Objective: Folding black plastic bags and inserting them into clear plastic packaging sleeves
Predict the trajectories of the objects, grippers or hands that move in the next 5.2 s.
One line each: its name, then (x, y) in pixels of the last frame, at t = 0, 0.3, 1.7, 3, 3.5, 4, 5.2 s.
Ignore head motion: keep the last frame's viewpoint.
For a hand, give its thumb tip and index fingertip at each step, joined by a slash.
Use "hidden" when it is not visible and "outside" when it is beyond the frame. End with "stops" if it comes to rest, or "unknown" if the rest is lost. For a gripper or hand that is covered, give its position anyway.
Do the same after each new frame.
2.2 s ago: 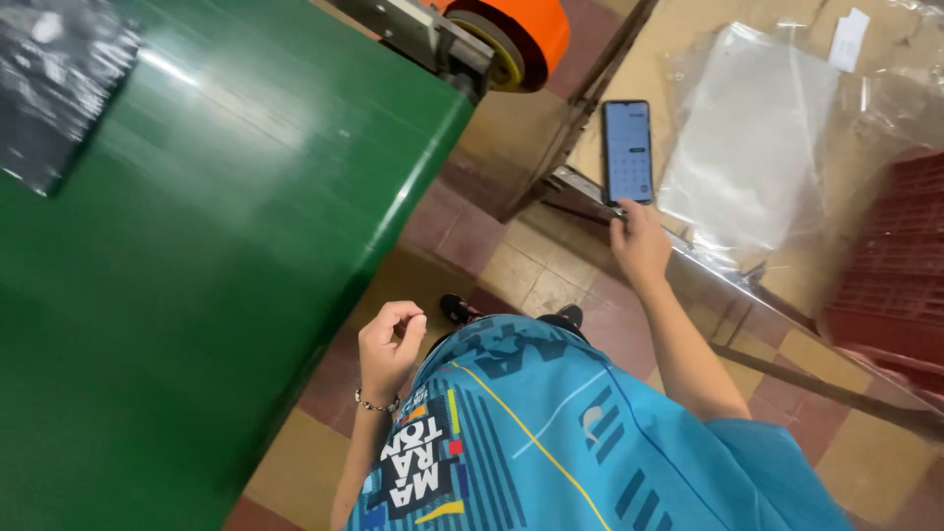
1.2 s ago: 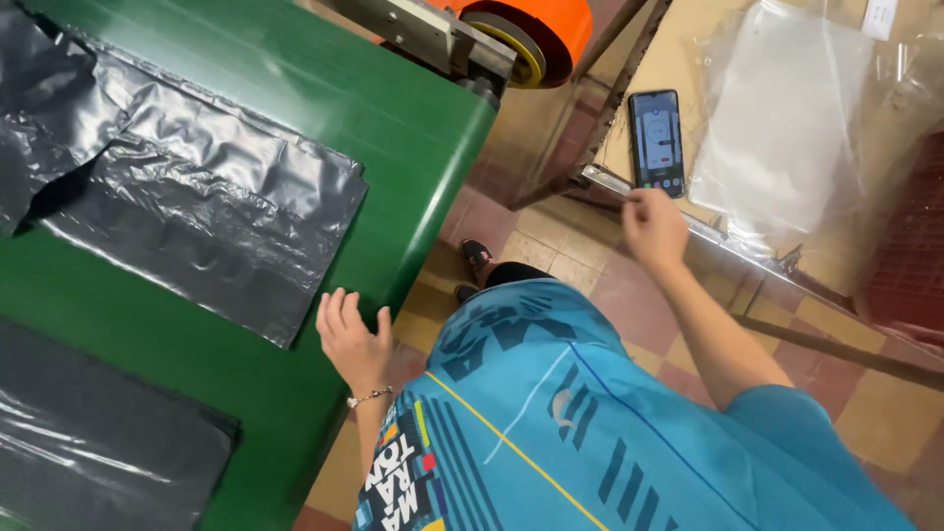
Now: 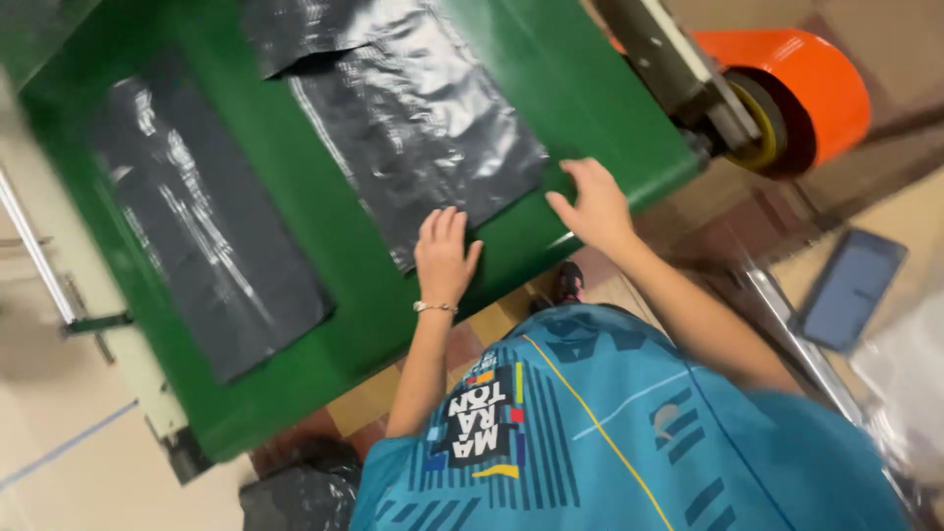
black plastic bag stack: (420, 133) (374, 142) (359, 105) (366, 86) (392, 154) (481, 264) (394, 119)
single black plastic bag: (325, 27) (325, 27) outside outside outside (398, 137) hidden
left hand: (476, 244)/(462, 215) (479, 239)/(463, 212) (333, 23)/(328, 18) outside (353, 108)/(353, 117) (447, 234)/(447, 233) (423, 139)/(371, 120)
right hand: (559, 196)/(567, 171) (489, 146)/(530, 111) (439, 86)/(439, 58) (341, 35)/outside outside/(385, 10) (503, 177)/(512, 156) (498, 199)/(525, 173)

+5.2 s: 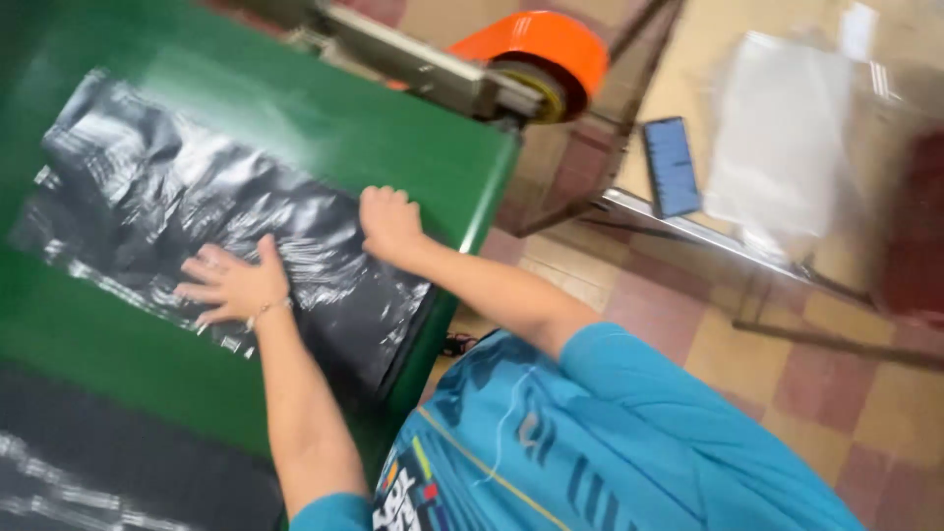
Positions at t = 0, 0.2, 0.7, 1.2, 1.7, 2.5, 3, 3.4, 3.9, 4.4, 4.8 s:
black plastic bag stack: (221, 229) (235, 223) (230, 230) (308, 285) (269, 239) (255, 234) (313, 269) (313, 272) (302, 270) (349, 272) (363, 248)
left hand: (266, 233)/(202, 246) (260, 235)/(201, 255) (382, 364)/(337, 355) (331, 454)/(330, 440) (254, 310)/(256, 313) (231, 315)/(239, 315) (234, 325)/(242, 320) (213, 329)/(209, 327) (330, 310)/(264, 303) (388, 303)/(396, 304) (306, 277)/(305, 277)
right hand: (370, 243)/(378, 207) (377, 235)/(375, 233) (334, 247)/(328, 188) (453, 260)/(420, 266) (312, 173)/(317, 156) (206, 147)/(195, 137) (369, 220)/(363, 223) (406, 229)/(373, 215) (316, 250)/(286, 206) (416, 315)/(391, 322) (406, 234)/(400, 235)

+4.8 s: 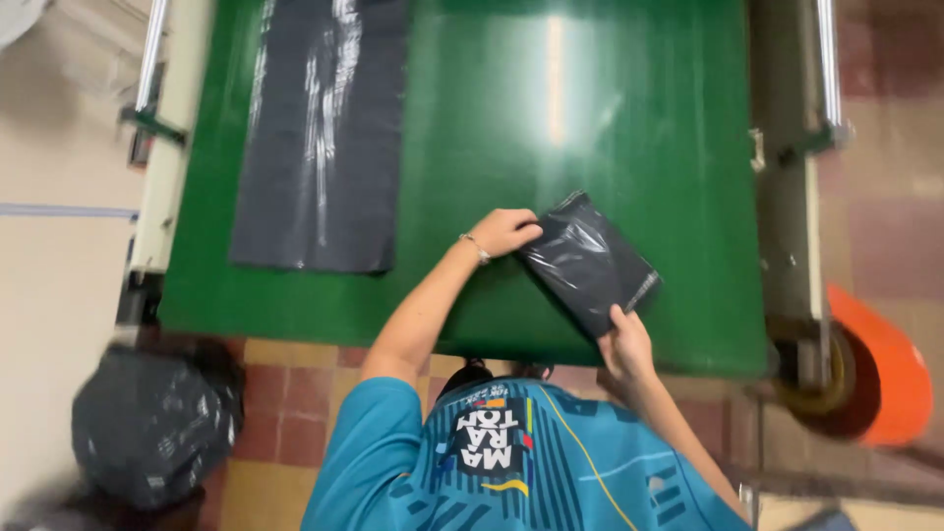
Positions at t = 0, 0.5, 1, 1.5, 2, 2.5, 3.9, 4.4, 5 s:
black plastic bag stack: (325, 125) (325, 125) (323, 119) (327, 131) (379, 178) (396, 170) (385, 211) (373, 208) (371, 212)
left hand: (543, 228)/(538, 224) (446, 268)/(424, 224) (366, 259)/(351, 239) (310, 258)/(301, 235) (295, 197)/(290, 187) (302, 175)/(289, 189) (290, 161)/(294, 160) (366, 221)/(358, 175) (313, 275)/(306, 276)
right hand: (614, 299)/(610, 293) (499, 283)/(499, 272) (389, 224)/(373, 211) (371, 225)/(347, 217) (443, 231)/(449, 239) (413, 119)/(454, 101) (431, 230)/(421, 227) (341, 219)/(346, 180) (337, 284)/(321, 253)

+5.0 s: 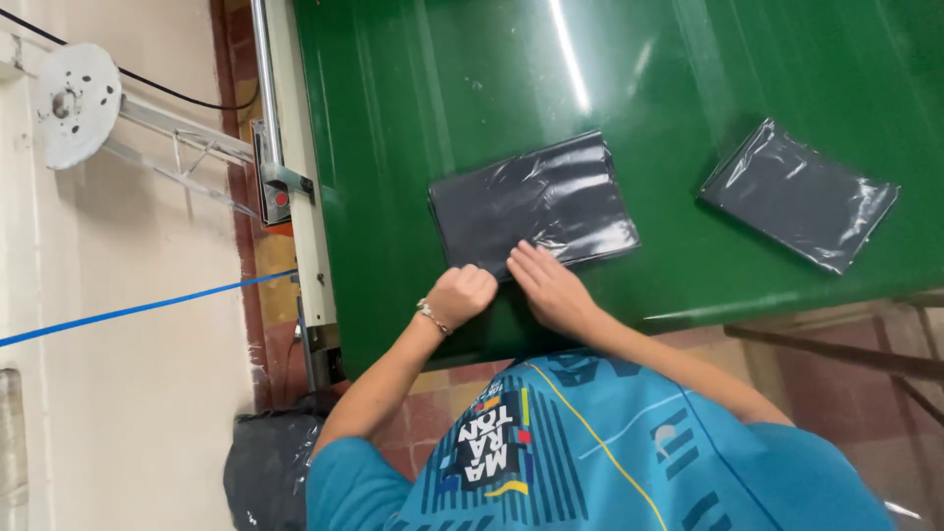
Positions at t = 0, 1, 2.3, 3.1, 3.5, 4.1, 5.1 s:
black plastic bag stack: (534, 207) (596, 235) (835, 198) (880, 216) stops
left hand: (497, 288)/(489, 292) (556, 207)/(543, 198) (767, 156)/(737, 163) outside outside outside outside
right hand: (528, 291)/(510, 261) (619, 264)/(615, 268) (861, 238)/(899, 232) outside outside outside outside

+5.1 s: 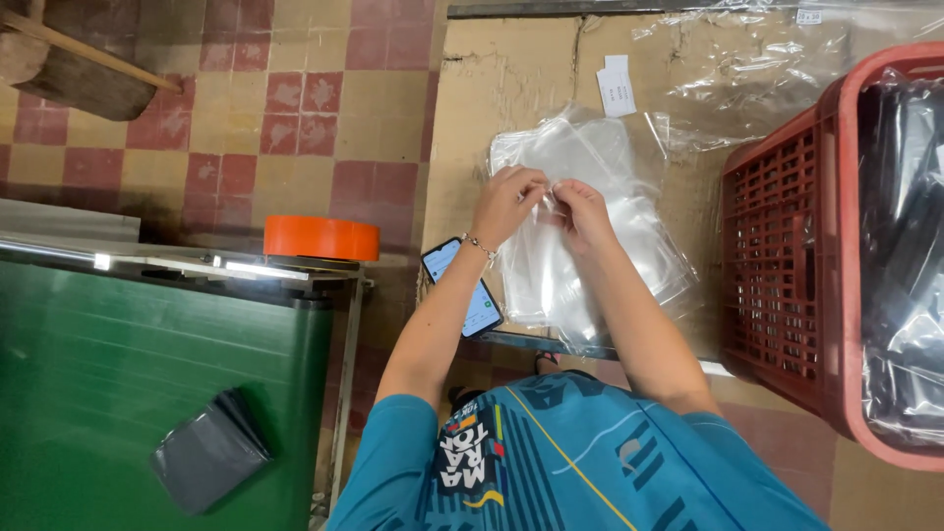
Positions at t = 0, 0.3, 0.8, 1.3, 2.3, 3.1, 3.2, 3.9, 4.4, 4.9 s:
black plastic bag stack: (211, 451) (211, 451) (211, 451) (211, 451) (211, 451) (206, 446) (215, 438) (227, 432) (243, 430) (230, 480)
clear plastic sleeve: (605, 229) (606, 230) (607, 233) (599, 232) (239, 384) (215, 491) (215, 488) (185, 513) (183, 522) outside
left hand: (542, 189)/(545, 185) (548, 198)/(544, 189) (554, 196)/(543, 193) (525, 175)/(530, 167) (133, 472)/(125, 488) outside outside (237, 497)/(216, 505) (226, 493)/(221, 500) (196, 505)/(194, 509)
right hand: (553, 186)/(554, 192) (555, 187)/(558, 192) (554, 181)/(554, 186) (572, 178)/(571, 179) (471, 255)/(466, 252) (214, 442)/(195, 413) (216, 436)/(199, 399) (222, 435)/(234, 395) (242, 441)/(244, 420) (229, 490)/(223, 476)

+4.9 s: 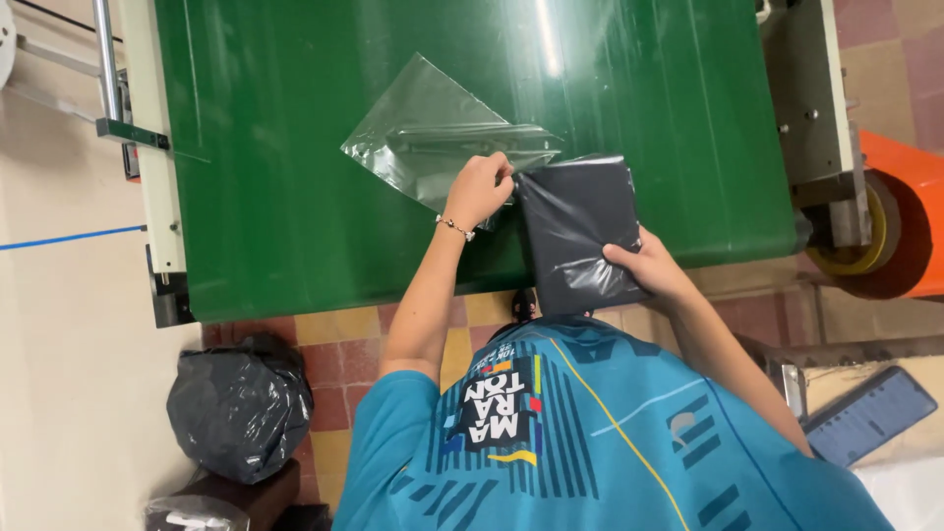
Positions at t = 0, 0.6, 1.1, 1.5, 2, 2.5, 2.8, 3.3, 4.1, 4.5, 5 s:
black plastic bag stack: (583, 236) (536, 242) (525, 249) (516, 230) (518, 230) (536, 156) (551, 108) (558, 142) stops
clear plastic sleeve: (443, 145) (438, 131) (446, 128) (448, 123) (486, 143) (536, 160) (568, 125) (565, 156) stops
left hand: (510, 182)/(504, 180) (520, 188)/(514, 164) (521, 170)/(519, 170) (447, 220)/(435, 234) (459, 242)/(454, 241) (452, 183)/(441, 181) (456, 178)/(449, 185) (507, 267)/(513, 265) (689, 353)/(688, 348) (704, 357)/(705, 350) (643, 298)/(652, 288)
right hand: (589, 251)/(595, 233) (550, 253)/(553, 232) (528, 245)/(528, 221) (540, 160)/(548, 158) (560, 189)/(562, 194) (612, 157)/(616, 162) (655, 120)/(660, 131) (798, 355)/(797, 351) outside outside outside/(939, 403)

